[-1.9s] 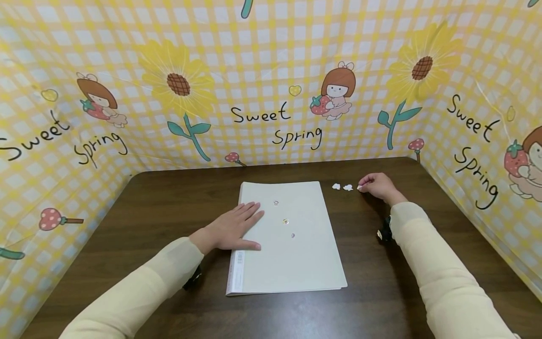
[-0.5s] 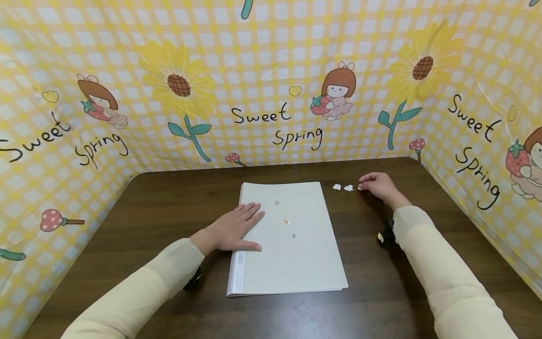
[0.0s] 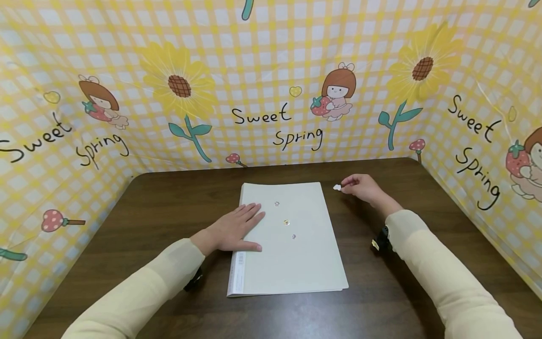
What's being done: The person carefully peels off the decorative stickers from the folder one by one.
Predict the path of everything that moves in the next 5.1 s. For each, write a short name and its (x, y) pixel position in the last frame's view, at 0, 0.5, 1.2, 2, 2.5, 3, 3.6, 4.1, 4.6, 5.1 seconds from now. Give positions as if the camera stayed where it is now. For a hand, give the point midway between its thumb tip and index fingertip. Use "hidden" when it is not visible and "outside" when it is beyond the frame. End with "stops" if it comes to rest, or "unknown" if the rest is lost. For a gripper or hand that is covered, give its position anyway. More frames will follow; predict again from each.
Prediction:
right hand: (332, 187) (312, 201) (290, 222) (284, 236) (284, 237) (283, 236) (283, 238) (284, 239) (287, 237) (293, 228)

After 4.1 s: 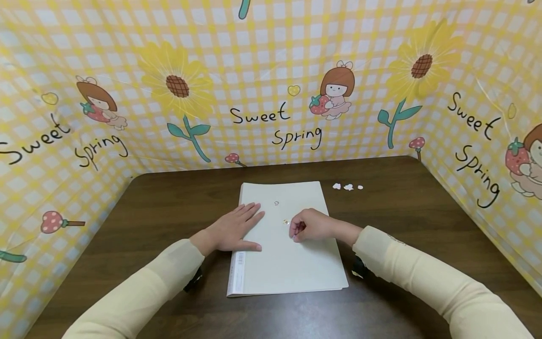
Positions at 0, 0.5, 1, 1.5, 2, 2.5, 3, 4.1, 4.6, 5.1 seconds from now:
small pinkish sticker: (294, 236) (295, 236) (301, 229) (316, 215) (331, 201) (353, 189) (365, 185) (369, 189) stops
right hand: (284, 238) (286, 237) (293, 227) (306, 211) (322, 199) (343, 187) (354, 184) (357, 186) stops

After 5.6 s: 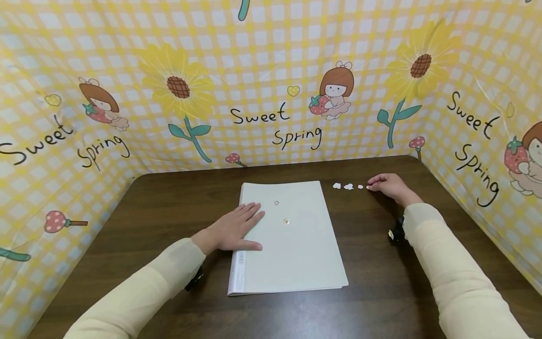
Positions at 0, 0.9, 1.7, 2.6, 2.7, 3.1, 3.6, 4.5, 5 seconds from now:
right hand: (358, 186) (341, 180) (301, 197) (276, 219) (276, 219) (275, 221) stops

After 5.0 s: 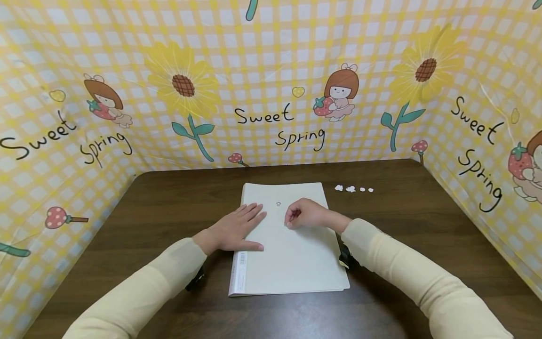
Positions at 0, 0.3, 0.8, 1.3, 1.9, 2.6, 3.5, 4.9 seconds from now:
yellow and white sticker: (289, 224) (289, 225) (291, 221) (302, 209) (320, 198) (343, 188) (375, 185) (380, 190)
right hand: (279, 225) (280, 225) (282, 220) (292, 209) (309, 197) (333, 188) (363, 184) (367, 190)

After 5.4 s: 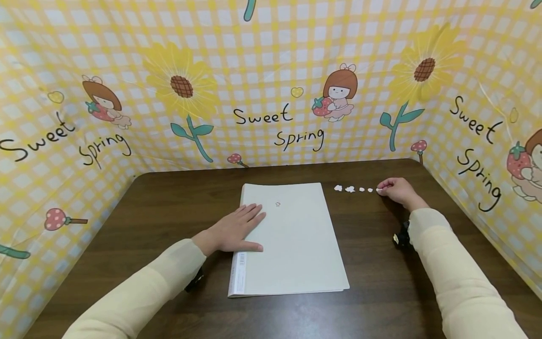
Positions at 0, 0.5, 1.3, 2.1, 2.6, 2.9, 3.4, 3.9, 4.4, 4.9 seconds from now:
right hand: (368, 190) (367, 190) (367, 188) (351, 182) (326, 180) (311, 182) (290, 186) (275, 195) (269, 199) (267, 203)

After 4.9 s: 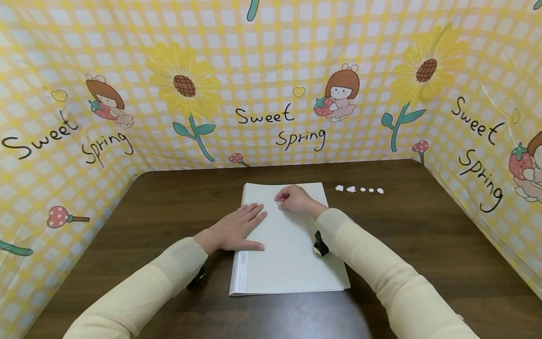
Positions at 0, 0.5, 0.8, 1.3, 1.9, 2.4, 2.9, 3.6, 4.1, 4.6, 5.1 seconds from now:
small dark-outlined sticker: (279, 203) (279, 204) (279, 204) (279, 204) (278, 203) (279, 203) (282, 201) (288, 195) (300, 192) (320, 186) (338, 183)
right hand: (268, 203) (268, 205) (269, 206) (269, 204) (268, 204) (269, 204) (272, 203) (278, 193) (289, 190) (309, 185) (329, 182)

